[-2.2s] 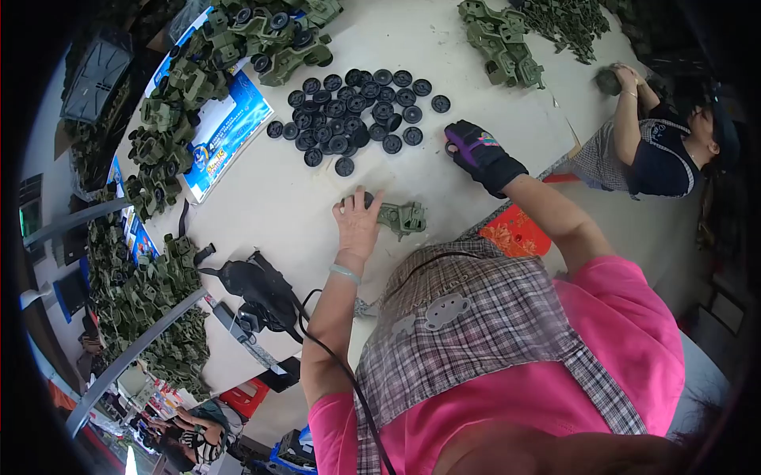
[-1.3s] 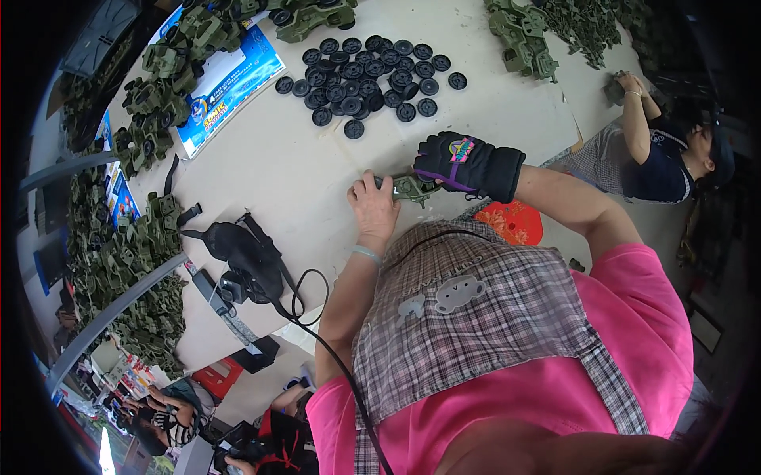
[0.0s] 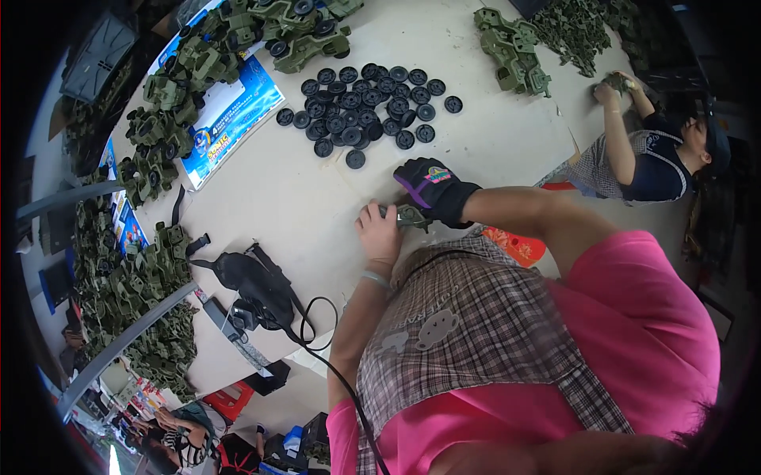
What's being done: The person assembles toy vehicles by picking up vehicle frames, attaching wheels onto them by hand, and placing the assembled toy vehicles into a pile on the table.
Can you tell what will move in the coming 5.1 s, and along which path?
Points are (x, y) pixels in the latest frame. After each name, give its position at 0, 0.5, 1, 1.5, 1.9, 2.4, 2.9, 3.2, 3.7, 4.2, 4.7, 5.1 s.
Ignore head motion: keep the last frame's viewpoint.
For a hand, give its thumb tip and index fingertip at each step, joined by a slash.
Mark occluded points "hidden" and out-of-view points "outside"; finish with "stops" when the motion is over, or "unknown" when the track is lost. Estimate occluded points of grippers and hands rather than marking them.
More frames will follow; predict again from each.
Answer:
green toy vehicle frame: (407, 215) (401, 219) (396, 206) (398, 207) (401, 209) (407, 217) (404, 215) (381, 218) (398, 220) (412, 221) (410, 218) (408, 227)
black toy wheel: (424, 133) (428, 129) (445, 148) (406, 192) (410, 190) (391, 193) (372, 197) (360, 199) (363, 194) hidden hidden hidden
black toy wheel: (404, 139) (404, 139) (404, 139) (404, 139) (404, 139) (404, 139) (404, 139) (404, 143) (438, 161) (424, 215) (419, 213) (405, 200)
left hand: (399, 226)/(392, 209) (397, 225)/(395, 221) (411, 228)/(374, 197) (412, 229)/(376, 193) (415, 231)/(379, 195) (421, 230)/(396, 208) (418, 230)/(384, 198) (402, 219)/(355, 220) (375, 223)/(384, 193) (398, 237)/(387, 212) (398, 236)/(387, 211) (397, 228)/(391, 213)
right hand: (410, 196)/(404, 179) (433, 143)/(432, 128) (446, 164)/(441, 147) (421, 199)/(396, 182) (420, 202)/(392, 179) (371, 194)/(369, 183) (372, 173)/(377, 162) (404, 152)/(410, 134) (441, 166)/(443, 153) (433, 221)/(413, 201) (419, 208)/(400, 189) (400, 224)/(393, 208)

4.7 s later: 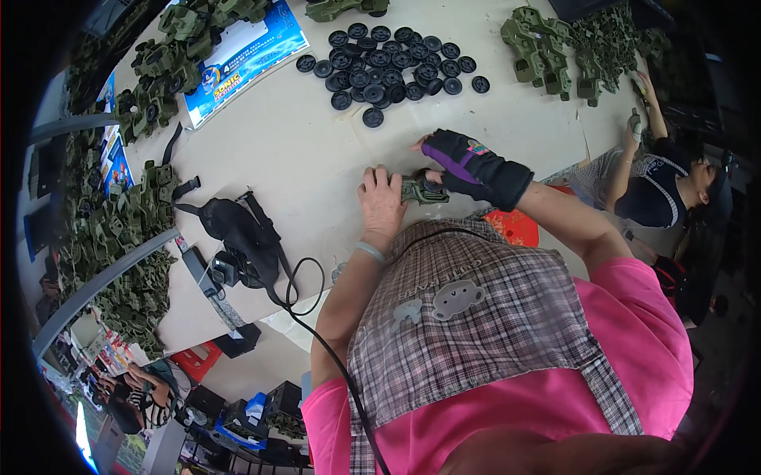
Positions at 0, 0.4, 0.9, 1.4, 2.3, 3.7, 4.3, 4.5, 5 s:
green toy vehicle frame: (417, 189) (413, 198) (412, 190) (360, 123) hidden hidden hidden hidden hidden
green toy vehicle frame: hidden hidden hidden hidden (535, 52) (412, 149) (398, 181) stops
black toy wheel: (433, 183) (422, 167) (406, 145) (388, 122) hidden hidden hidden hidden hidden
black toy wheel: (480, 84) (480, 84) (480, 84) (480, 84) (480, 84) (468, 123) (444, 159) (432, 159) (406, 166)
left hand: (402, 205)/(396, 178) (402, 197)/(399, 181) (400, 196)/(398, 178) (353, 153)/(340, 99) (382, 194)/(376, 167) (410, 185)/(377, 149) (400, 207)/(364, 174) (402, 208)/(357, 173) (408, 202)/(374, 161)
right hand: (432, 179)/(417, 155) (409, 192)/(404, 175) (405, 184)/(397, 163) (382, 146)/(383, 126) (512, 108)/(513, 85) (471, 124)/(465, 120) (447, 172)/(442, 150) (435, 174)/(429, 152) (417, 179)/(400, 157)

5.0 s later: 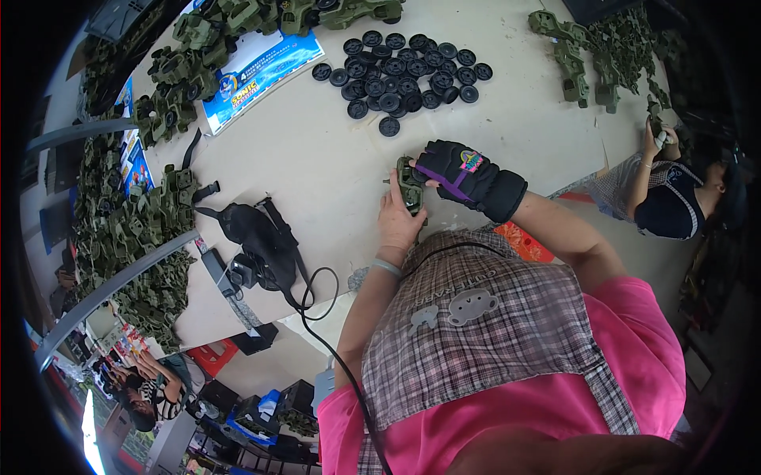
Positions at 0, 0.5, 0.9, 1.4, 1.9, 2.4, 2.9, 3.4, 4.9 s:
green toy vehicle frame: (409, 188) (414, 203) (421, 211) (390, 188) (396, 198) (422, 198) (419, 200) (422, 201) (399, 189)
black toy wheel: (420, 173) (409, 172) (400, 171) (390, 170) (363, 177) hidden hidden hidden hidden
black toy wheel: (389, 126) (389, 126) (389, 126) (412, 136) (434, 146) (441, 161) hidden hidden hidden
left hand: (423, 209)/(388, 168) (422, 210)/(398, 178) (432, 216)/(408, 189) (417, 199)/(366, 182) (373, 212)/(337, 176) (413, 217)/(401, 195) (413, 214)/(402, 195) (419, 212)/(408, 194) (386, 191)/(374, 169)
right hand: (431, 186)/(414, 164) (387, 179)/(379, 168) (386, 158)/(385, 148) (383, 132)/(379, 123) (441, 153)/(434, 143) (448, 174)/(436, 149) (436, 198)/(421, 186) (408, 188)/(406, 175) (479, 140)/(483, 124)

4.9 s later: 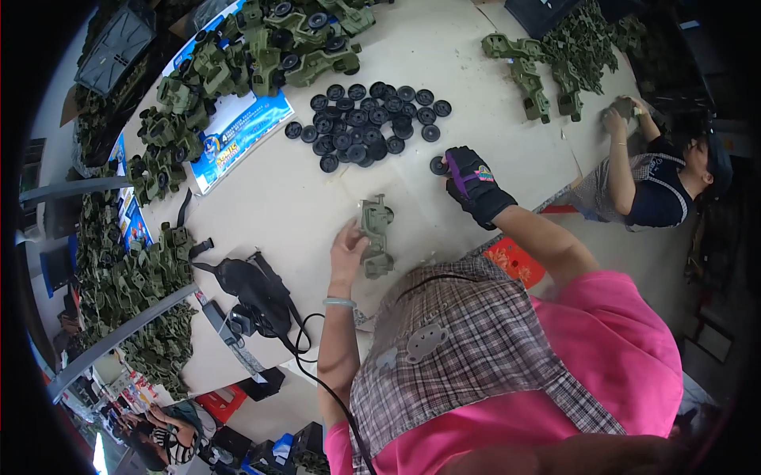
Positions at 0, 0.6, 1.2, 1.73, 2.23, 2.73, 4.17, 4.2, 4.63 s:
green toy vehicle frame: (376, 235) (385, 229) (393, 239) (403, 257) (375, 247) (385, 240) (390, 248) stops
black toy wheel: (439, 165) (391, 219) hidden hidden (357, 234) (356, 233) hidden hidden hidden
left hand: (366, 237)/(354, 218) (402, 246)/(364, 221) (407, 242)/(371, 220) (412, 253)/(383, 233) (373, 237)/(359, 241) (369, 258)/(351, 221) (386, 251)/(376, 233) stops
right hand: (447, 177)/(448, 162) (403, 229)/(383, 210) (368, 223)/(354, 213) (350, 224)/(344, 211) (378, 167)/(367, 144) (426, 192)/(419, 175) (388, 236)/(381, 222) (388, 236)/(382, 223) (396, 237)/(391, 218)

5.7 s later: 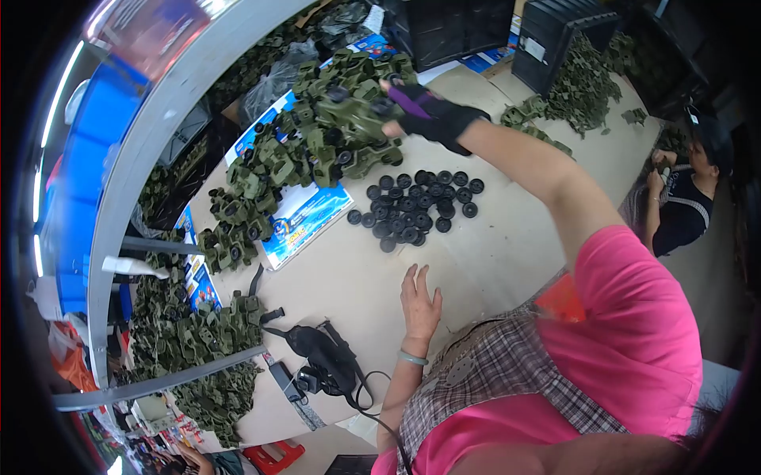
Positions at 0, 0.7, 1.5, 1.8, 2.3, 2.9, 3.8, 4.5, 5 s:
green toy vehicle frame: hidden (514, 123) (462, 86) (450, 91) (450, 268) (456, 283) (457, 286) (475, 309) (476, 307)
black toy wheel: hidden hidden hidden hidden hidden (494, 233) (459, 270) hidden hidden
left hand: (438, 289)/(424, 265) (461, 304)/(460, 286) (476, 317)/(474, 301) (473, 301)/(472, 287) (452, 275)/(435, 264) (464, 302)/(443, 281) (477, 297)/(435, 271) (482, 301)/(458, 278) (482, 311)/(457, 284)
right hand: (390, 123)/(390, 85) (528, 140)/(529, 105) (453, 103)/(445, 86) (453, 111)/(447, 95) (479, 236)/(476, 217) (496, 232)/(494, 228) (465, 279)/(449, 263) (435, 286)/(427, 280) (429, 266)/(431, 257)

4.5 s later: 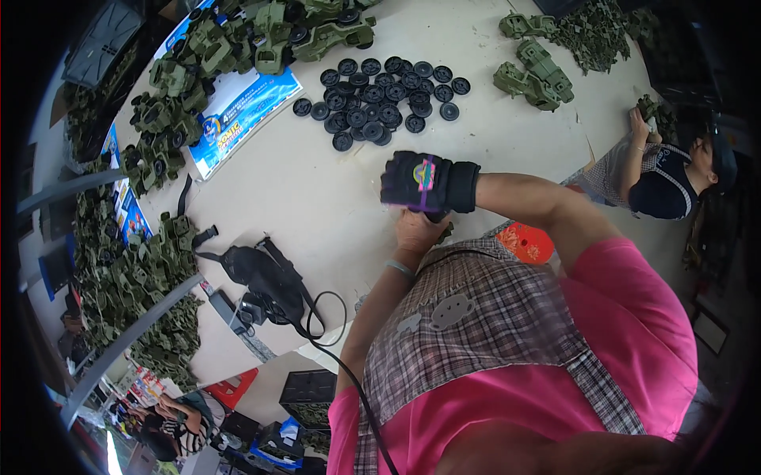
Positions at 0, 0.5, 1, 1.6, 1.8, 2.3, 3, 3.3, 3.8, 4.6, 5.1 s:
green toy vehicle frame: (441, 228) (440, 224) (402, 202) (420, 208) (422, 209) (426, 211) (425, 217) (425, 215) (425, 207) (406, 209) (410, 207)
black toy wheel: hidden hidden (385, 185) (387, 197) (390, 202) (394, 206) hidden hidden hidden hidden hidden
black toy wheel: (448, 110) (448, 110) (442, 112) (448, 197) (446, 201) (445, 199) hidden hidden hidden hidden hidden
black toy wheel: hidden hidden hidden hidden hidden hidden hidden hidden hidden (458, 145) (414, 188)
left hand: (449, 219)/(423, 189) (446, 229)/(420, 196) (425, 204)/(373, 205) (400, 223)/(400, 195) (407, 224)/(403, 200) (411, 226)/(405, 205) (410, 219)/(408, 207) (410, 218)/(408, 205) (419, 227)/(399, 205) (427, 225)/(402, 216) (431, 218)/(403, 216)
right hand: (401, 199)/(391, 190) (395, 173)/(398, 163) (438, 128)/(446, 114) (455, 207)/(439, 188) (455, 209)/(443, 192) (453, 210)/(445, 192) (427, 194)/(427, 174) (429, 191)/(430, 175) (444, 132)/(445, 112) (464, 162)/(461, 147) (427, 195)/(405, 179)

